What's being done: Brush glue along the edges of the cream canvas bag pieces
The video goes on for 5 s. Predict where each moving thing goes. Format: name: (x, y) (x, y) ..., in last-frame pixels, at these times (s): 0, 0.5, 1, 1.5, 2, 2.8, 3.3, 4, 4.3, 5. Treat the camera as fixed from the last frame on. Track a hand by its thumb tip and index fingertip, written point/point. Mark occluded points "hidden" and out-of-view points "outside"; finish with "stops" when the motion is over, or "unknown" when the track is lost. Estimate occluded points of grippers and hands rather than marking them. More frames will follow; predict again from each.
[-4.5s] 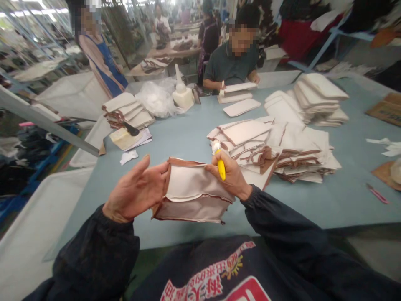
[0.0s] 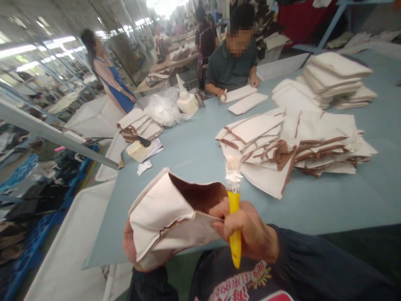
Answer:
yellow-handled glue brush: (234, 207) (242, 188) (221, 187) (220, 191) (246, 171) (211, 163) (181, 180) (188, 196) (186, 206) (168, 214)
cream canvas bag piece with brown trim: (175, 219) (185, 199) (200, 209) (193, 201) (218, 199) (204, 205) (179, 221) (177, 220) (181, 221) (173, 227)
right hand: (217, 231)/(225, 242) (226, 193)/(234, 192) (202, 209)/(208, 198) (208, 209)/(212, 206) (232, 171)/(238, 174) (202, 166)/(207, 168) (172, 185)/(176, 185) (181, 199)/(184, 201) (179, 210)/(181, 213) (156, 226)/(163, 227)

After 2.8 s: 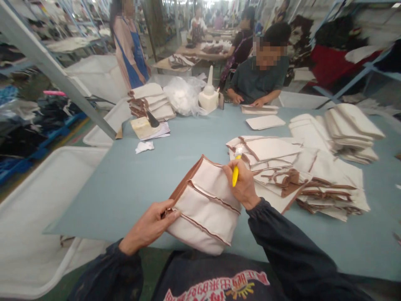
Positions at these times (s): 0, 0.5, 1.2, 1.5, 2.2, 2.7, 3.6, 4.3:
yellow-handled glue brush: (237, 167) (194, 174) (198, 193) (189, 201) (176, 207) (181, 216) (169, 225) outside
cream canvas bag piece with brown trim: (206, 206) (166, 212) (166, 211) (168, 212) (164, 218) (166, 226) (173, 240) outside
left hand: (182, 213)/(177, 221) (135, 201)/(144, 210) (135, 196)/(147, 201) (150, 212)/(154, 207) (129, 203)/(129, 207) (126, 207)/(124, 215) (112, 243)/(118, 249) outside
right hand: (226, 167)/(230, 171) (184, 176)/(186, 177) (188, 194)/(190, 196) (181, 204)/(181, 207) (160, 216)/(167, 219) (159, 225)/(167, 228) (148, 243)/(161, 245) outside

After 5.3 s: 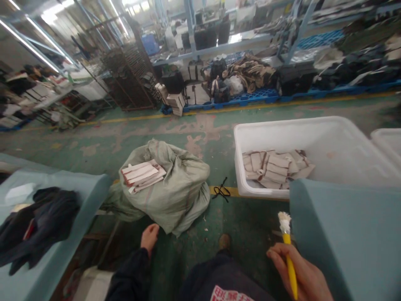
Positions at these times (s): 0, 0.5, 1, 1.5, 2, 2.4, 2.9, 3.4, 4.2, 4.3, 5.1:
yellow-handled glue brush: (289, 253) outside hidden hidden hidden hidden hidden hidden hidden hidden hidden
right hand: (274, 256)/(275, 257) outside unknown

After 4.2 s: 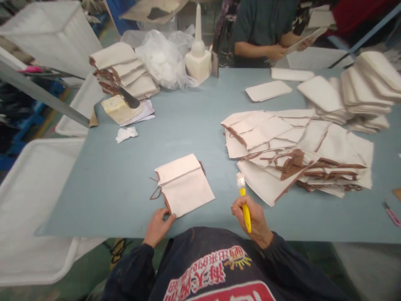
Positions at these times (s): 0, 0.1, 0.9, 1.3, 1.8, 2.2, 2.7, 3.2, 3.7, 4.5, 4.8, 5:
yellow-handled glue brush: (244, 202) (243, 203) (245, 201) (260, 170) (269, 201) (299, 227) outside (289, 195) (328, 129) (256, 166) (321, 235) outside
cream canvas bag piece with brown trim: (184, 185) (184, 185) (196, 178) (201, 194) (216, 223) (208, 216) (206, 232) (214, 202) (232, 188) (237, 224) (217, 238) (221, 229)
left hand: (174, 214)/(172, 214) (174, 208)/(172, 210) (185, 178)/(182, 179) (206, 218)/(217, 230) (219, 256)/(219, 253) (204, 245)/(218, 224) (176, 227)/(187, 222) (181, 212)/(178, 216) (211, 217)/(199, 220) (241, 241)/(233, 238) (214, 250)/(218, 225) (217, 253)/(221, 218)
right hand: (234, 204)/(237, 211) (232, 205)/(236, 212) (235, 203)/(234, 206) (238, 182)/(239, 174) (246, 226)/(244, 218) (263, 248)/(261, 236) (237, 285)/(227, 292) (252, 204)/(257, 205) (306, 124)/(300, 135) (247, 172)/(239, 168) (378, 233)/(300, 211) unknown

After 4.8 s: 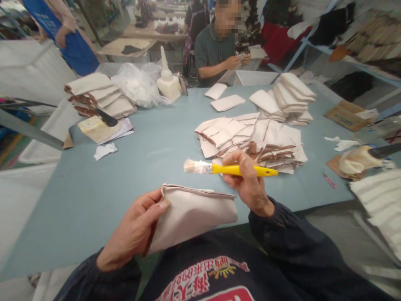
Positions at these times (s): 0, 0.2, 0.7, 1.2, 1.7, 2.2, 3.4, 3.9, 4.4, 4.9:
yellow-handled glue brush: (229, 170) (219, 189) (204, 165) (209, 156) (203, 168) (236, 156) (214, 173) (212, 167) (218, 171) (201, 163)
cream canvas bag piece with brown trim: (191, 215) (193, 208) (193, 208) (192, 196) (190, 194) (193, 186) (183, 182) (183, 186) (184, 190) (194, 200)
left hand: (175, 200)/(183, 194) (176, 201)/(185, 189) (179, 205)/(188, 186) (177, 196)/(186, 177) (176, 188)/(180, 177) (178, 190)/(178, 195) (181, 198)/(184, 206) (184, 200)/(188, 208) (183, 206)/(185, 219) (186, 224)/(191, 228)
right hand: (241, 156)/(223, 163) (228, 171)/(219, 185) (192, 158)/(191, 169) (199, 153)/(196, 159) (197, 173)/(195, 178) (230, 156)/(220, 162) (206, 164)/(207, 180) (210, 154)/(212, 172) (218, 158)/(219, 174) (192, 169)/(187, 169)

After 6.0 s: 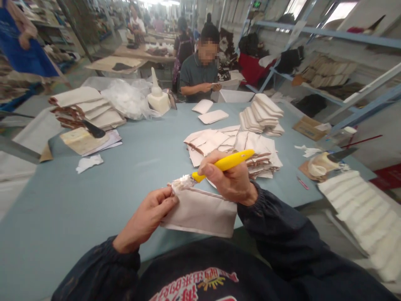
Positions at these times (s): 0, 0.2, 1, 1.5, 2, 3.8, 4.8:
yellow-handled glue brush: (212, 169) (202, 174) (248, 184) (229, 217) (223, 197) (212, 158) (243, 180)
cream canvas bag piece with brown trim: (199, 211) (198, 216) (194, 211) (192, 206) (192, 202) (197, 202) (183, 199)
left hand: (185, 203)/(186, 203) (184, 206)/(186, 207) (186, 216)/(185, 229) (190, 225)/(192, 233) (189, 220)/(194, 227) (177, 187)/(178, 188) (182, 204)/(176, 220)
right hand: (196, 167)/(195, 174) (193, 174)/(191, 181) (246, 182)/(234, 186) (220, 219)/(216, 227) (220, 193)/(217, 203) (197, 159)/(193, 165) (229, 188)/(219, 189)

